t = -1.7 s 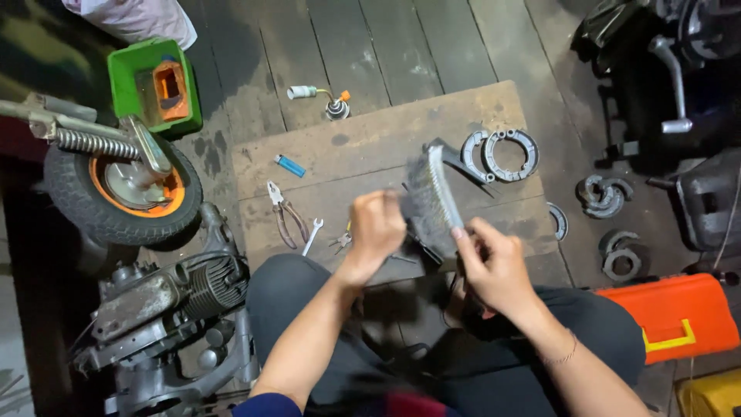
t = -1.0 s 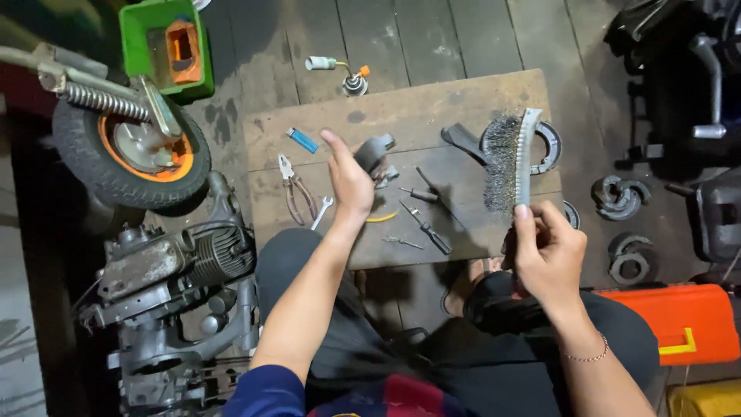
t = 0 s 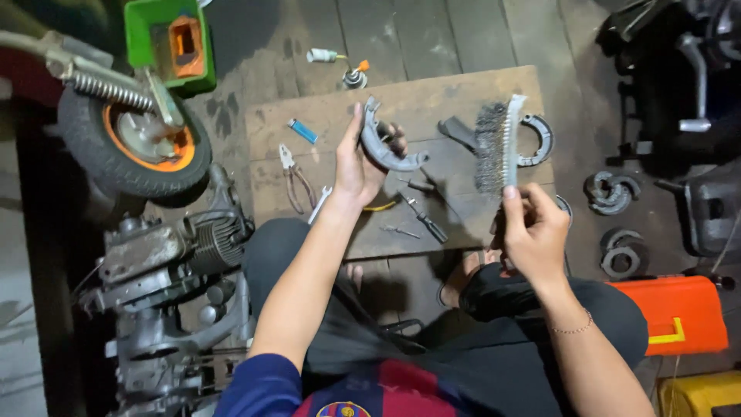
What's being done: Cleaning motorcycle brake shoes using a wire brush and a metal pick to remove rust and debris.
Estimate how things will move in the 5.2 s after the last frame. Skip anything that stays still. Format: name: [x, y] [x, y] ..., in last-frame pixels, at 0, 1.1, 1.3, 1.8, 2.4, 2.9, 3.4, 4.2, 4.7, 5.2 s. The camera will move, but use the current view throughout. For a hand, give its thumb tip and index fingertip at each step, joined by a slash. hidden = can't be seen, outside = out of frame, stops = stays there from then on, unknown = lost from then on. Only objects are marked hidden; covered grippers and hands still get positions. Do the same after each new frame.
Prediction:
wire brush: [504, 162] [496, 164] [494, 165] [493, 165] [489, 165] [488, 159] [481, 154] [479, 164] [468, 170] [456, 171]
curved grey brake shoe: [380, 148] [412, 158] [412, 161] [407, 156] [411, 151] [428, 133] [388, 76] [425, 136] [420, 154] [418, 151]
left hand: [357, 107]/[390, 132] [428, 162]/[419, 151] [432, 166]/[417, 152] [421, 159]/[408, 150] [425, 158]/[418, 153] [416, 148]/[414, 149] [377, 87]/[376, 92] [418, 129]/[412, 134] [406, 149]/[405, 155] [406, 152]/[405, 155]
right hand: [515, 192]/[505, 209] [506, 193]/[498, 211] [506, 193]/[498, 210] [502, 192]/[497, 210] [500, 191]/[494, 211] [501, 189]/[493, 207] [493, 185]/[488, 204] [493, 189]/[488, 207] [484, 194]/[486, 216] [474, 197]/[478, 214]

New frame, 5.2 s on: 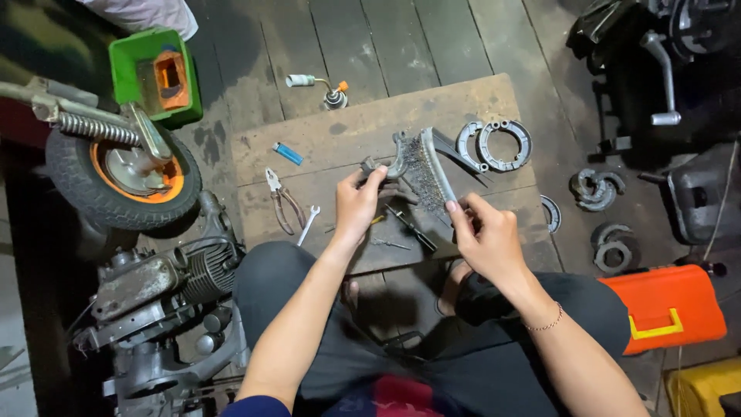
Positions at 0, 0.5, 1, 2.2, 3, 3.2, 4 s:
wire brush: [433, 182] [431, 180] [433, 183] [452, 175] [441, 183] [435, 184] [450, 171]
curved grey brake shoe: [396, 164] [397, 167] [399, 168] [411, 163] [408, 160] [403, 157] [338, 52]
left hand: [384, 167]/[384, 169] [388, 169]/[389, 170] [387, 170]/[388, 172] [396, 173]/[396, 171] [407, 186]/[398, 166] [399, 185]/[391, 166] [335, 77]/[332, 65]
right hand: [452, 205]/[458, 221] [453, 209]/[461, 226] [455, 210]/[465, 228] [465, 199]/[475, 216] [456, 209]/[469, 220] [448, 213]/[462, 224] [464, 197]/[483, 224]

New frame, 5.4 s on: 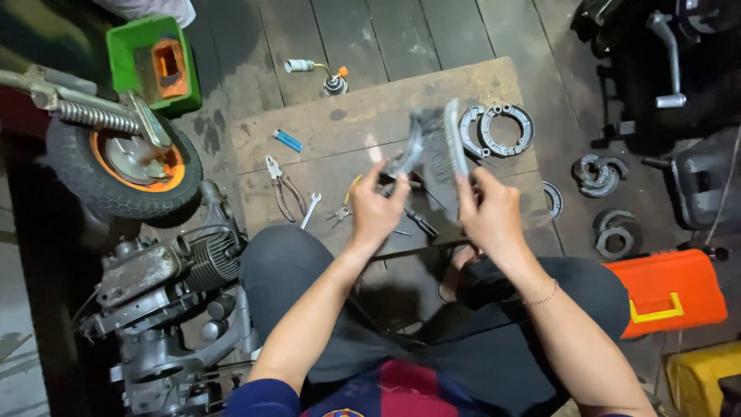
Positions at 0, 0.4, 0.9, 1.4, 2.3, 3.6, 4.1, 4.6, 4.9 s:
wire brush: [449, 156] [427, 173] [435, 173] [440, 168] [439, 166] [428, 179] [422, 179] [418, 183] [428, 174]
curved grey brake shoe: [411, 151] [400, 146] [411, 141] [410, 145] [406, 149] [399, 141] [400, 142] [402, 140] [399, 135]
left hand: [404, 178]/[396, 162] [400, 169]/[396, 163] [410, 172]/[396, 152] [411, 176]/[396, 158] [401, 171]/[394, 157] [389, 164]/[387, 154] stops
right hand: [453, 182]/[464, 202] [441, 196]/[455, 212] [447, 197]/[460, 212] [452, 198]/[467, 213] [455, 197]/[469, 207] [444, 202]/[457, 210] [440, 202]/[452, 209] [437, 203]/[449, 212] [442, 196]/[457, 208]

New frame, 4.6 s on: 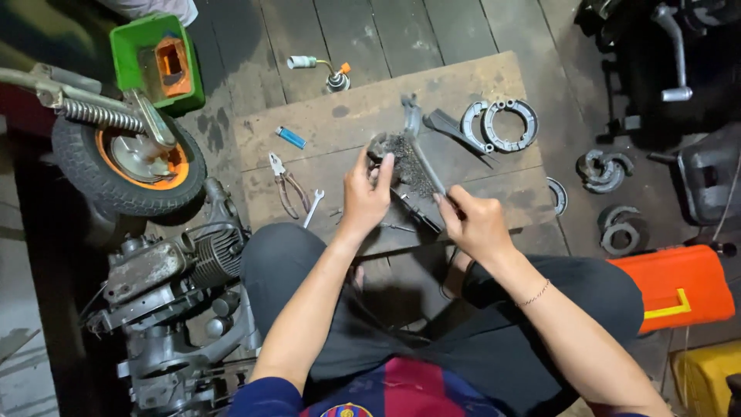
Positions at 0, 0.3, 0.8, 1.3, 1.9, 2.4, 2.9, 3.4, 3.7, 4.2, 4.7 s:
wire brush: [423, 176] [432, 168] [433, 158] [432, 161] [427, 162] [426, 165] [426, 163] [439, 160] [445, 160] [430, 163] [442, 159]
curved grey brake shoe: [406, 133] [403, 128] [408, 124] [407, 125] [410, 116] [407, 114] [401, 110] [400, 116] [392, 134] [402, 168] [397, 153]
left hand: [395, 159]/[389, 146] [397, 157]/[391, 144] [394, 151]/[390, 144] [378, 141]/[395, 148] [380, 141]/[393, 146] [382, 139]/[391, 141] [389, 137]/[385, 123] [400, 153]/[390, 121] [397, 155]/[393, 134] [400, 148]/[409, 155] [391, 140]/[398, 147]
right hand: [441, 196]/[454, 205] [447, 189]/[462, 202] [446, 190]/[461, 202] [450, 188]/[462, 201] [448, 189]/[461, 202] [448, 191]/[460, 198] [449, 192]/[462, 205] [460, 188]/[470, 206] [465, 185]/[475, 204] [452, 188]/[462, 205] [464, 185]/[468, 205]

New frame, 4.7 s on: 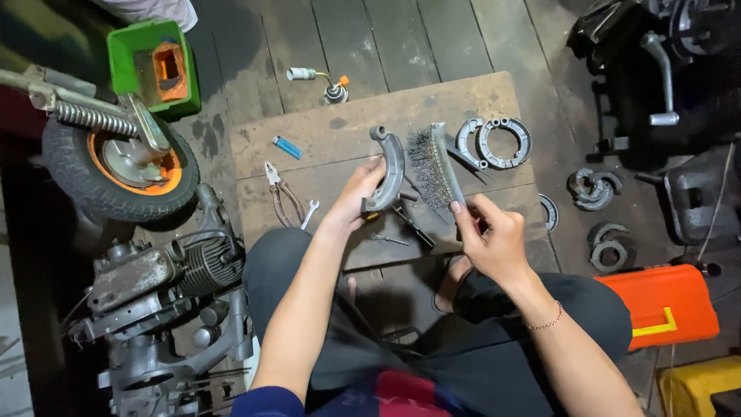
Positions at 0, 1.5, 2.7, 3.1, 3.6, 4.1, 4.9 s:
wire brush: [438, 180] [404, 218] [406, 235] [423, 218] [417, 232] [413, 240] [464, 207]
curved grey brake shoe: [393, 170] [374, 188] [372, 185] [395, 201] [388, 200] stops
left hand: [387, 157]/[394, 163] [365, 171]/[374, 166] [365, 173]/[371, 171] [385, 183]/[390, 187] [380, 185]/[382, 193] [383, 187]/[387, 194] [385, 189]/[394, 196]
right hand: [459, 206]/[463, 226] [415, 241]/[431, 264] [411, 259]/[429, 281] [429, 249]/[444, 272] [427, 255]/[442, 280] [426, 260]/[438, 283] [476, 238]/[470, 260]

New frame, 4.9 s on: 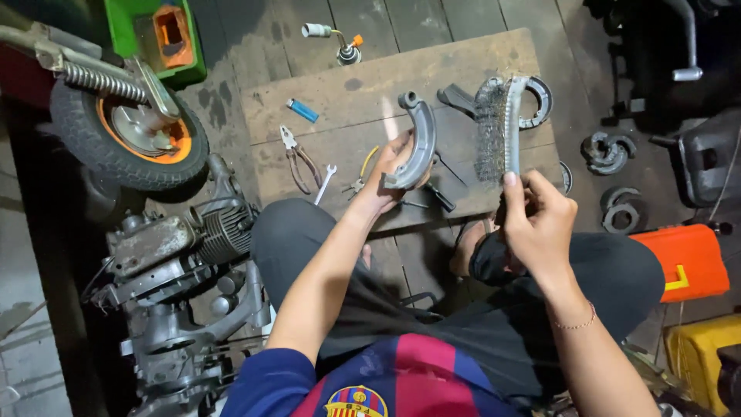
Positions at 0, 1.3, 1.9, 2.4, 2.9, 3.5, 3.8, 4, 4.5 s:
wire brush: [504, 148] [458, 181] [447, 191] [451, 195] [455, 191] [461, 203] [483, 177] [474, 188] [519, 147]
curved grey brake shoe: [421, 142] [425, 150] [422, 148] [425, 151] [428, 151] [438, 164] [451, 164] [439, 167] [433, 147]
left hand: [420, 134]/[427, 143] [419, 130]/[422, 131] [421, 132]/[423, 138] [426, 135]/[425, 138] [426, 139]/[425, 142] [440, 148]/[436, 147] [444, 148]/[437, 148] [440, 152]/[435, 151] [430, 140]/[436, 144]
right hand: [516, 179]/[508, 203] [464, 211]/[473, 235] [457, 213]/[470, 237] [461, 216]/[470, 239] [460, 218]/[467, 240] [471, 225]/[479, 248] [480, 209]/[489, 234] [476, 210]/[487, 238] [515, 178]/[514, 204]

